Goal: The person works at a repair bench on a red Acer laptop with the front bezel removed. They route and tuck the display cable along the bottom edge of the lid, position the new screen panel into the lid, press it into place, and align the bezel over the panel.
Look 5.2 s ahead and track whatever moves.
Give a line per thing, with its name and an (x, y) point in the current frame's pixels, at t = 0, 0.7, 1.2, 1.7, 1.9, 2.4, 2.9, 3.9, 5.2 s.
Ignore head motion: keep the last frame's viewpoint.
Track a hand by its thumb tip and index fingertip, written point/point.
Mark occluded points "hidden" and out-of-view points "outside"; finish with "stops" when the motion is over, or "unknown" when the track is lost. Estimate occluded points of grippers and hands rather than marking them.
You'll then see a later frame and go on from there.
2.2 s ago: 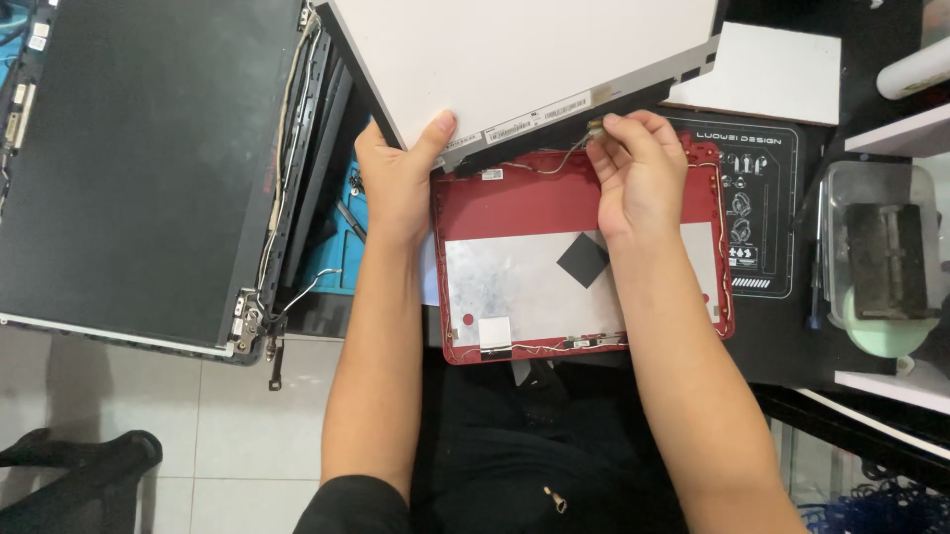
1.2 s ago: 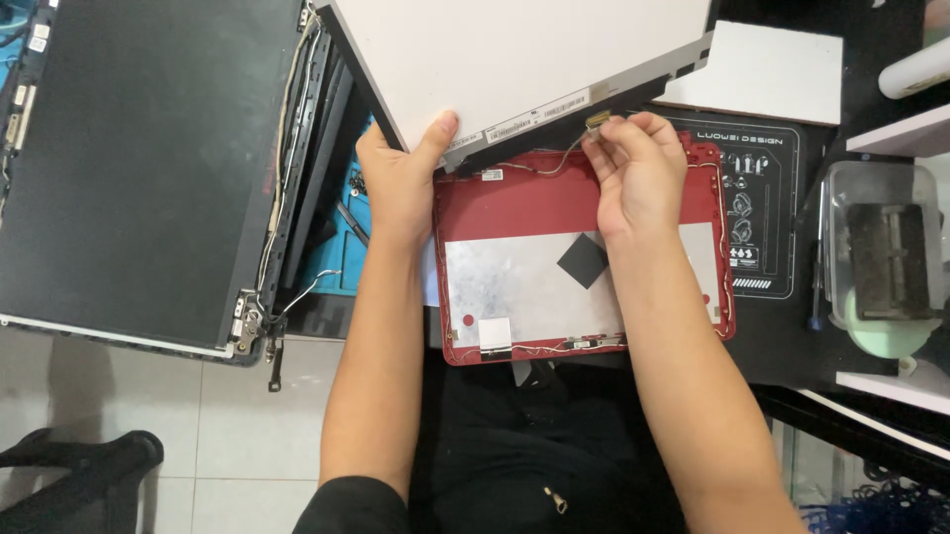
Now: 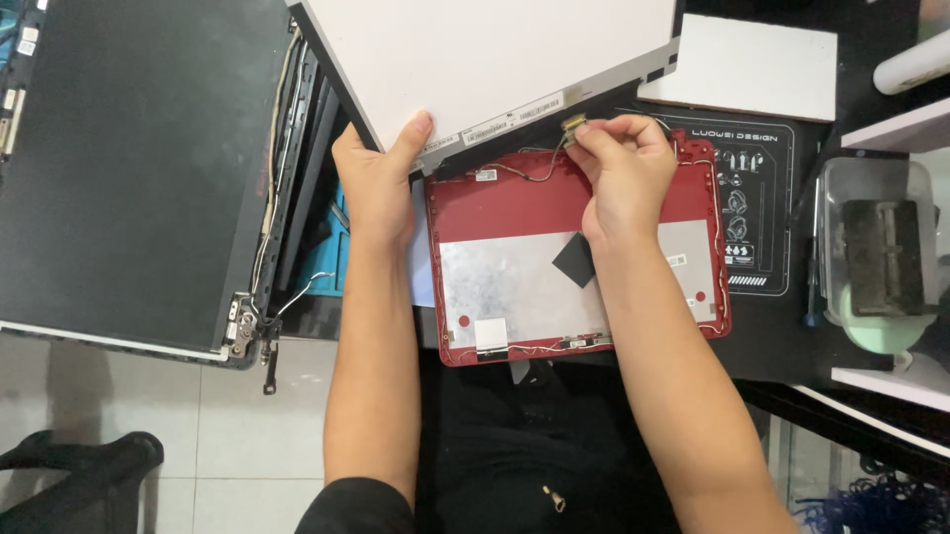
left hand: (424, 117)/(412, 100) (428, 118)/(418, 101) stops
right hand: (585, 128)/(610, 124) (585, 126)/(583, 117) (581, 124)/(592, 113) (589, 120)/(603, 119) (592, 117)/(600, 115) (593, 118)/(600, 117) (595, 120)/(603, 122) (593, 115)/(611, 120) (601, 116)/(611, 127)

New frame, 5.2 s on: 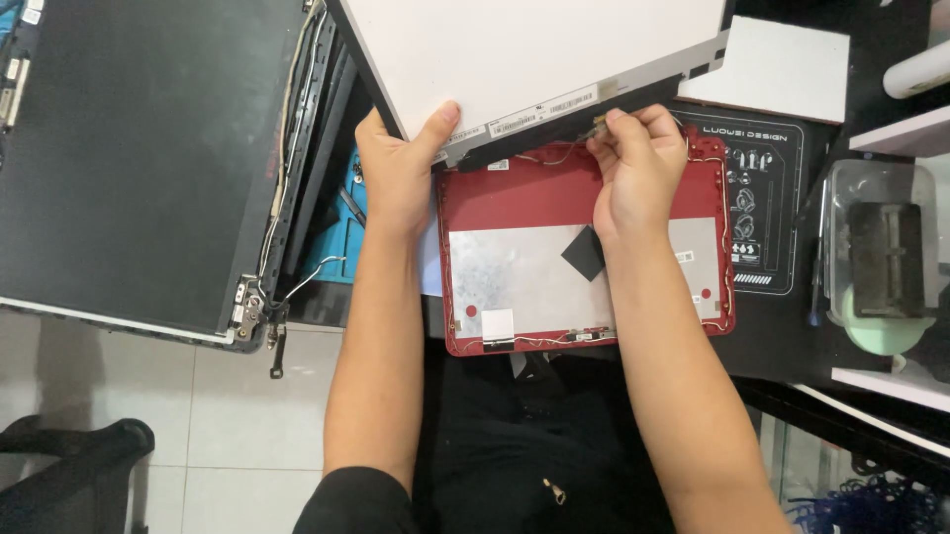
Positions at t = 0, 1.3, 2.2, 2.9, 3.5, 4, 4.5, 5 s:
laptop screen panel: (522, 53) (591, 70) (594, 272) (582, 262) (586, 264) (585, 260) stops
display cable with gold connector: (549, 162) (509, 186) stops
left hand: (452, 108)/(444, 92) (488, 140)/(491, 130) (472, 268)/(469, 216) (424, 254)/(438, 221) (434, 251)/(436, 224) (453, 258)/(438, 225) (450, 255)/(436, 222) (457, 261)/(429, 209)
right hand: (617, 114)/(627, 124) (847, 126)/(728, 113) (746, 299)/(751, 215) (701, 264)/(730, 230) (703, 265)/(730, 246) (694, 267)/(724, 255) (682, 268)/(728, 250) (613, 278)/(658, 219)

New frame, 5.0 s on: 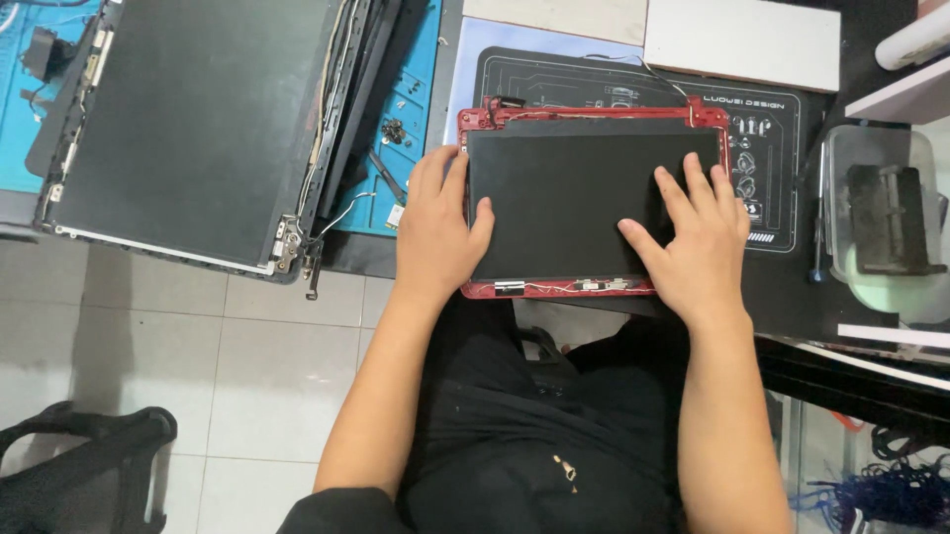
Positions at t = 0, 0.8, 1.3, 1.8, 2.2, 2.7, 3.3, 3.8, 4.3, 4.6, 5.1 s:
left hand: (486, 203)/(463, 155) (513, 202)/(467, 144) (533, 206)/(478, 144) (531, 214)/(484, 149) (526, 211)/(481, 146) (518, 213)/(468, 148) (510, 212)/(471, 150) (506, 209)/(485, 159) (517, 210)/(490, 165) stops
right hand: (624, 226)/(660, 172) (611, 213)/(653, 152) (607, 213)/(653, 148) (571, 203)/(584, 131) (504, 172)/(472, 145) (505, 166)/(469, 143) (498, 166)/(469, 135) (504, 177)/(481, 140) (641, 211)/(684, 147) (648, 210)/(679, 150) (683, 102)/(699, 103)

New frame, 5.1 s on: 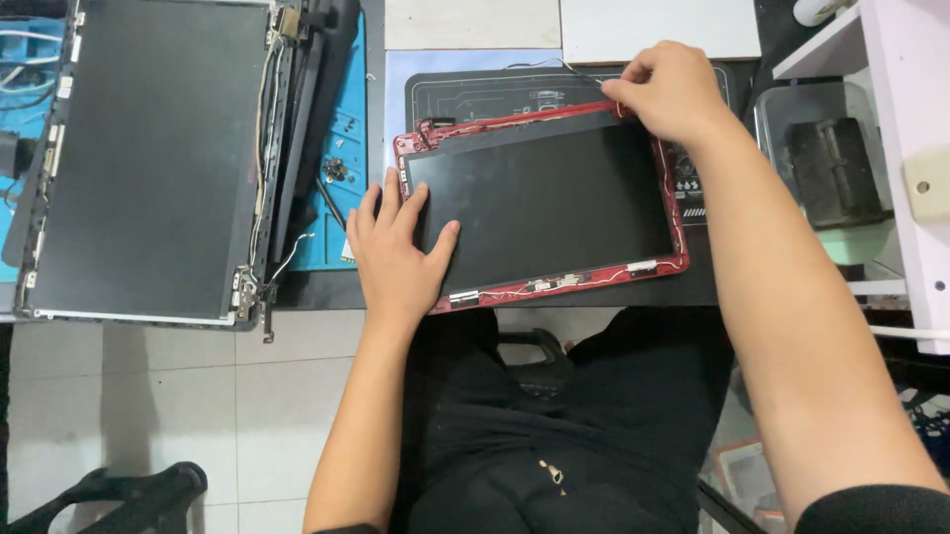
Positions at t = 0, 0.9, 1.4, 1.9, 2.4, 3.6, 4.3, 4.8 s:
laptop screen panel: (537, 202) (529, 203) (528, 199) (530, 202) (543, 202) (556, 191) stops
red laptop lid: (539, 203) (539, 203) (539, 203) (539, 203) (545, 202) (558, 193) stops
display cable with gold connector: (453, 129) (453, 129) (435, 113) (466, 118) stops
thin black and white antenna wires: (573, 68) (545, 73) (584, 61) stops
left hand: (454, 229)/(423, 187) (448, 226)/(418, 187) (446, 222)/(416, 186) (446, 223)/(416, 187) (440, 223)/(423, 191) (458, 230)/(443, 182) (460, 219)/(438, 176) (462, 217)/(438, 175)
right hand: (612, 89)/(630, 86) (543, 83)/(552, 73) (450, 100)/(448, 94) (504, 114)/(497, 92) (652, 229)/(687, 200) (697, 169)/(716, 150) outside unknown

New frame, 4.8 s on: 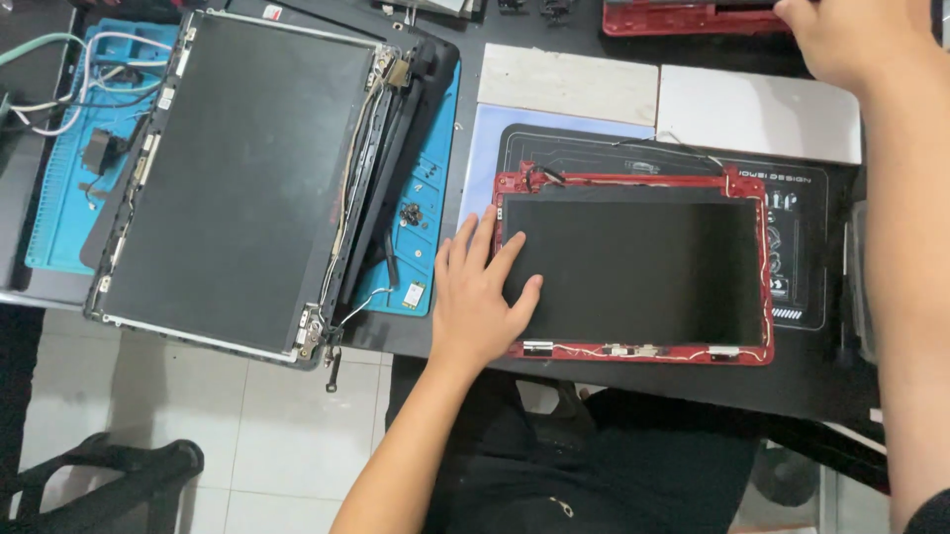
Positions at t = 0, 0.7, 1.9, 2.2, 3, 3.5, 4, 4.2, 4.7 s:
black Acer screen bezel: (763, 54) (871, 185) (670, 397) (631, 328) (635, 278) (631, 271) (654, 269) (648, 272) (713, 240)
left hand: (535, 285)/(519, 238) (547, 297)/(531, 244) (537, 371)/(536, 330) (506, 316)/(509, 286) (514, 296)/(499, 256) (520, 297)/(504, 264) (541, 328)/(533, 275) (543, 331)/(533, 277) (579, 373)/(597, 308)

